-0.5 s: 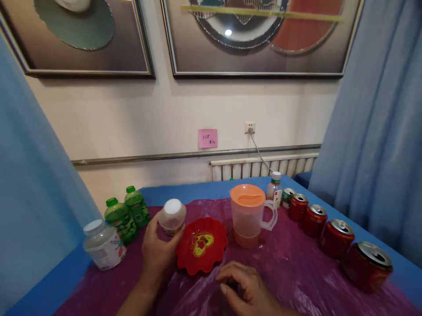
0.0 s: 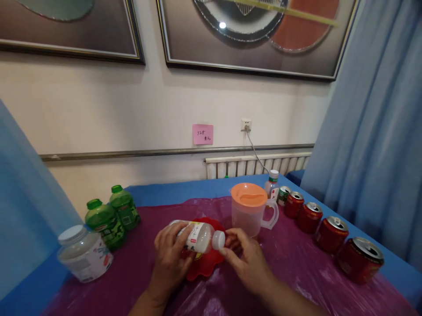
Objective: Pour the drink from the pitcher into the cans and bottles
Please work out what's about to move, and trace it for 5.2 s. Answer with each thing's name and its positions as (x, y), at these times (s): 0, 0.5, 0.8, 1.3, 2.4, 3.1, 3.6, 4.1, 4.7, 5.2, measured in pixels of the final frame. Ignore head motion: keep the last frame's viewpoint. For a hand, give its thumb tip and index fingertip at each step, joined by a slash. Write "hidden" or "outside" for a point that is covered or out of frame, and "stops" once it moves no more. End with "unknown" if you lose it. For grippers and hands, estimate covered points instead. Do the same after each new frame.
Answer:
clear plastic bottle with white leaf-print label: (196, 236) (198, 239) (199, 241) (200, 241) (187, 230) (191, 233) (192, 236) (196, 237) (196, 239) (197, 241)
white bottle cap: (219, 241) (221, 247) (221, 249) (222, 249) (252, 281) stops
clear pitcher with orange lid: (248, 211) (248, 211) (248, 211) (248, 211) (248, 211) (248, 211) (247, 204) (237, 196) (232, 197) (233, 198)
left hand: (191, 245)/(192, 227) (195, 248)/(196, 231) (195, 249)/(196, 232) (196, 251)/(198, 230) (190, 239)/(183, 226) (193, 242)/(187, 226) (192, 246)/(187, 227) (195, 249)/(188, 230) (197, 252)/(190, 231) (197, 254)/(191, 231)
right hand: (222, 249)/(223, 238) (220, 252)/(221, 250) (221, 256)/(220, 249) (220, 259)/(220, 234) (259, 292)/(253, 285) (269, 210)/(270, 210) (257, 176)/(267, 189) (230, 166)/(249, 172) (217, 170)/(238, 169) (214, 174)/(237, 171)

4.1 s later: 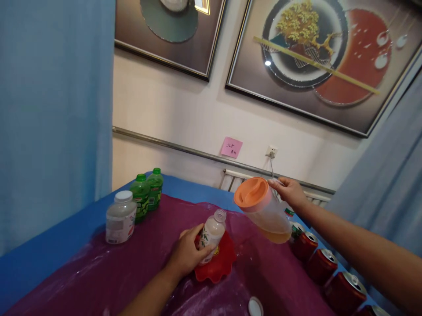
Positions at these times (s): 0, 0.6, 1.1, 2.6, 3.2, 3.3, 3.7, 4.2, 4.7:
left hand: (210, 246)/(205, 226) (212, 250)/(208, 228) (212, 252)/(209, 228) stops
right hand: (268, 181)/(281, 192) (257, 181)/(273, 186) (254, 183)/(272, 187) stops

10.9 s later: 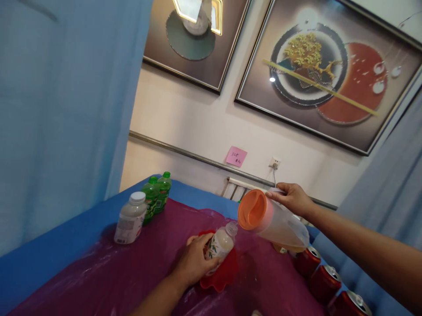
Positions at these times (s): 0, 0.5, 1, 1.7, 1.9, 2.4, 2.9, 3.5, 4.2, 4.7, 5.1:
clear pitcher with orange lid: (272, 220) (271, 221) (271, 221) (271, 221) (271, 221) (272, 221) (272, 221) (271, 222) (270, 223) (271, 224) (266, 230)
right hand: (265, 194)/(283, 199) (265, 194)/(282, 199) (265, 194)/(281, 199) (265, 194)/(281, 200) (265, 194)/(282, 199) (265, 194)/(282, 200) (265, 195)/(282, 200) (264, 195)/(281, 200) (263, 196)/(280, 201) (263, 197)/(279, 203) (267, 203)/(283, 211)

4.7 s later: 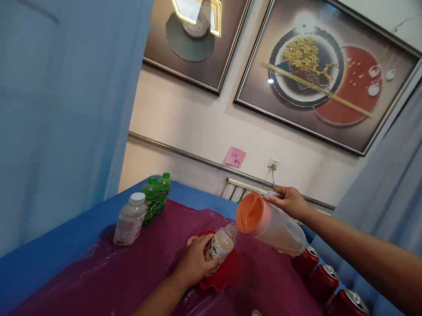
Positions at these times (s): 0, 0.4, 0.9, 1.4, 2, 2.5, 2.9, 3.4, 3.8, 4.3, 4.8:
clear plastic bottle with white leaf-print label: (220, 248) (221, 247) (219, 242) (217, 236) (216, 234) (219, 239) (223, 247) (223, 251) stops
white bottle cap: (256, 313) (256, 313) (256, 313) (256, 313) outside (247, 259) (238, 232) (238, 237) stops
clear pitcher with orange lid: (270, 224) (266, 230) (264, 245) (271, 241) stops
left hand: (217, 263)/(218, 238) (217, 262)/(218, 237) (218, 251)/(215, 229) (217, 244)/(211, 226) (219, 240)/(211, 227) (220, 247)/(214, 228) (222, 260)/(222, 236) (223, 264)/(224, 239) unknown
right hand: (263, 198)/(278, 203) (267, 203)/(282, 211) (289, 230)/(290, 246) (296, 263)/(295, 266) outside/(254, 299) (251, 261)/(245, 248) (239, 236)/(245, 230) (241, 244)/(245, 230) (245, 243)/(247, 229) (245, 244)/(248, 233) (248, 246)/(249, 233)

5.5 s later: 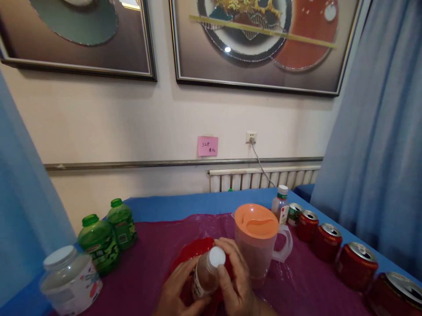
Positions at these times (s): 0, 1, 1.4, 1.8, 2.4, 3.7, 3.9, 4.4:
clear plastic bottle with white leaf-print label: (206, 276) (207, 277) (206, 276) (207, 276) (208, 279) (208, 281) (204, 276) (219, 296)
white bottle cap: (217, 257) (218, 259) (217, 258) (217, 258) (218, 262) (219, 265) (208, 261) (227, 268)
left hand: (208, 296)/(206, 261) (210, 296)/(207, 261) (210, 294)/(207, 260) (207, 296)/(207, 259) (208, 299)/(206, 262) (211, 302)/(206, 262) (204, 296)/(197, 260) outside/(205, 267)
right hand: (223, 270)/(217, 247) (217, 273)/(219, 252) (220, 270)/(216, 249) (224, 271)/(220, 243) (215, 274)/(219, 253) (212, 283)/(217, 255) (201, 287)/(215, 237) outside/(213, 270)

